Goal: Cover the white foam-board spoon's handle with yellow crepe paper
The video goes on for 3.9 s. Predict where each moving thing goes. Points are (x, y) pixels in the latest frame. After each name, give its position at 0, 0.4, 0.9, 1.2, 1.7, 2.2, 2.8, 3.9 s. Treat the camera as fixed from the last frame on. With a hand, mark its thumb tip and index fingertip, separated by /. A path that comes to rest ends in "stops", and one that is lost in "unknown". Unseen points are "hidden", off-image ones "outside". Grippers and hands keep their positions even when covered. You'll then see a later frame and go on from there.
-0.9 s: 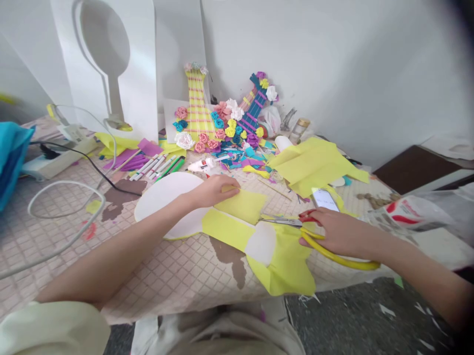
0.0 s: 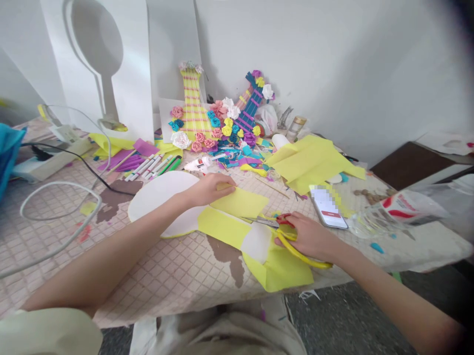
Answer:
scissors with red and yellow handles: (276, 225) (272, 225) (271, 222) (271, 222) (273, 221) (271, 214) (264, 212) (259, 212)
left hand: (235, 189)/(236, 191) (234, 189)/(235, 191) (233, 188)/(234, 190) (232, 188)/(233, 190) (237, 197)/(238, 194) (237, 193)/(238, 193) (237, 192)/(238, 192) (225, 182)/(230, 172)
right hand: (278, 239)/(279, 225) (275, 239)/(277, 228) (274, 236)/(279, 231) (274, 236)/(283, 235) (274, 236)/(281, 230) (273, 228)/(275, 217) (264, 224)/(267, 212) (260, 225)/(268, 225)

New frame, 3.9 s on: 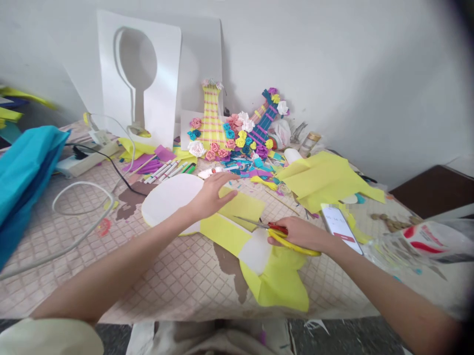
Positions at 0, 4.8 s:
white foam-board spoon wrapped in yellow crepe paper: (224, 233) (200, 282)
scissors with red and yellow handles: (267, 227) (249, 321)
left hand: (236, 193)/(242, 184) (194, 267)/(203, 245)
right hand: (268, 240)/(276, 241) (254, 340)/(213, 322)

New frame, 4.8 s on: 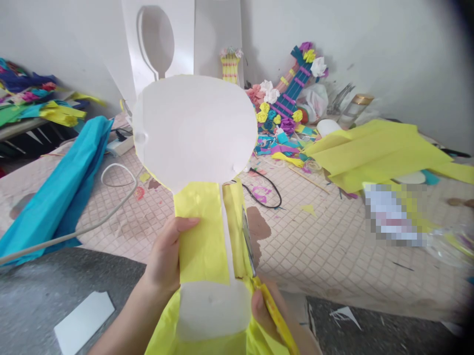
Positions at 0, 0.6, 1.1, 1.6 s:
left hand: (201, 221)/(212, 206) (200, 220)/(212, 207) (207, 221)/(228, 209) (210, 225)/(237, 203)
right hand: (255, 289)/(221, 273) (253, 293)/(223, 291) (257, 290)/(222, 281) (259, 293)/(226, 278)

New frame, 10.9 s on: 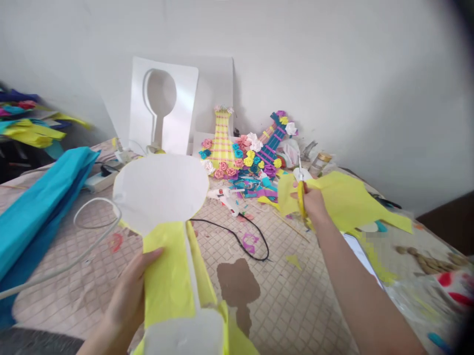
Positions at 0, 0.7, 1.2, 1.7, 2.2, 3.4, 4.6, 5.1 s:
white foam-board spoon wrapped in yellow crepe paper: (170, 271) (221, 227) (218, 225) (213, 228) (217, 234) (217, 233) (220, 180) (216, 188)
scissors with red and yellow handles: (301, 184) (266, 235) (271, 249) (256, 265) (256, 263) (264, 238) hidden (259, 232)
left hand: (170, 251)/(175, 239) (216, 211)/(213, 195) unknown
right hand: (294, 188)/(293, 188) (248, 252)/(260, 244) (248, 254)/(257, 254) (242, 277)/(233, 242) (243, 270)/(240, 258) (243, 250)/(252, 246) unknown

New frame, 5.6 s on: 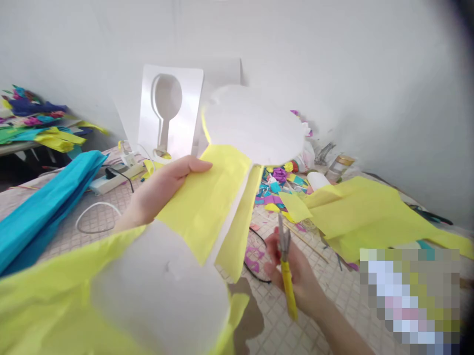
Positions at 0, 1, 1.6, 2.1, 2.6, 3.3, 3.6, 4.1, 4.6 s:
white foam-board spoon wrapped in yellow crepe paper: (204, 205) (227, 225) (233, 230) (233, 231) (235, 232) (238, 235) (240, 241) (243, 244) (245, 242)
scissors with red and yellow handles: (284, 258) (314, 254) (304, 255) (307, 256) (307, 257) (307, 262) (310, 263) (312, 268) hidden
left hand: (208, 164)/(226, 173) (236, 201)/(259, 192) (241, 205)/(266, 199) (242, 205)/(268, 198) (244, 205)/(268, 196) (246, 209)/(267, 197) (251, 214)/(278, 206) (253, 218)/(283, 209) (253, 216)/(280, 206)
right hand: (261, 268)/(265, 244) (322, 249)/(330, 232) (313, 245)/(322, 235) (317, 246)/(324, 232) (317, 253)/(323, 241) (321, 258)/(332, 248) (315, 248)/(328, 243) (313, 250)/(327, 245) unknown

